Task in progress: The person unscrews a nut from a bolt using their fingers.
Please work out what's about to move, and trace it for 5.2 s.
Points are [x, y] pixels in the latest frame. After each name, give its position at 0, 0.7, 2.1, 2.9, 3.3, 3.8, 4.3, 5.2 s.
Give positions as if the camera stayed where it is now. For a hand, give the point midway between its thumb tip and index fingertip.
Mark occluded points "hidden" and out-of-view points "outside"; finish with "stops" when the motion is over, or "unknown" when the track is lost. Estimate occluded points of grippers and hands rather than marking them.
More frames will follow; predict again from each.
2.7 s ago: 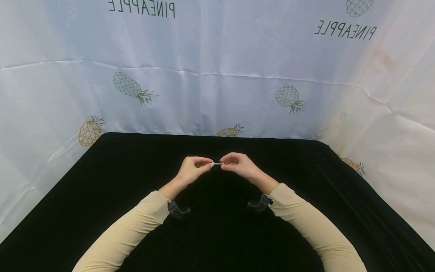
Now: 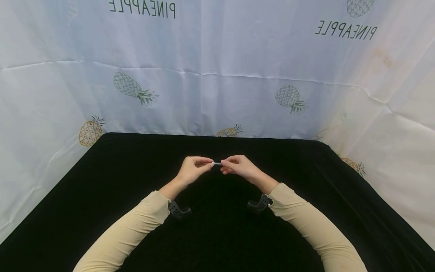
small silver nut: [222, 164] [221, 164] [222, 164] [224, 164] [223, 164] [224, 163] [226, 164] [237, 167]
left hand: [212, 164] [212, 164] [212, 164] [212, 164] [212, 164] [212, 164] [211, 164] [203, 167]
right hand: [221, 164] [220, 165] [221, 165] [221, 166] [222, 163] [222, 166] [224, 166] [237, 169]

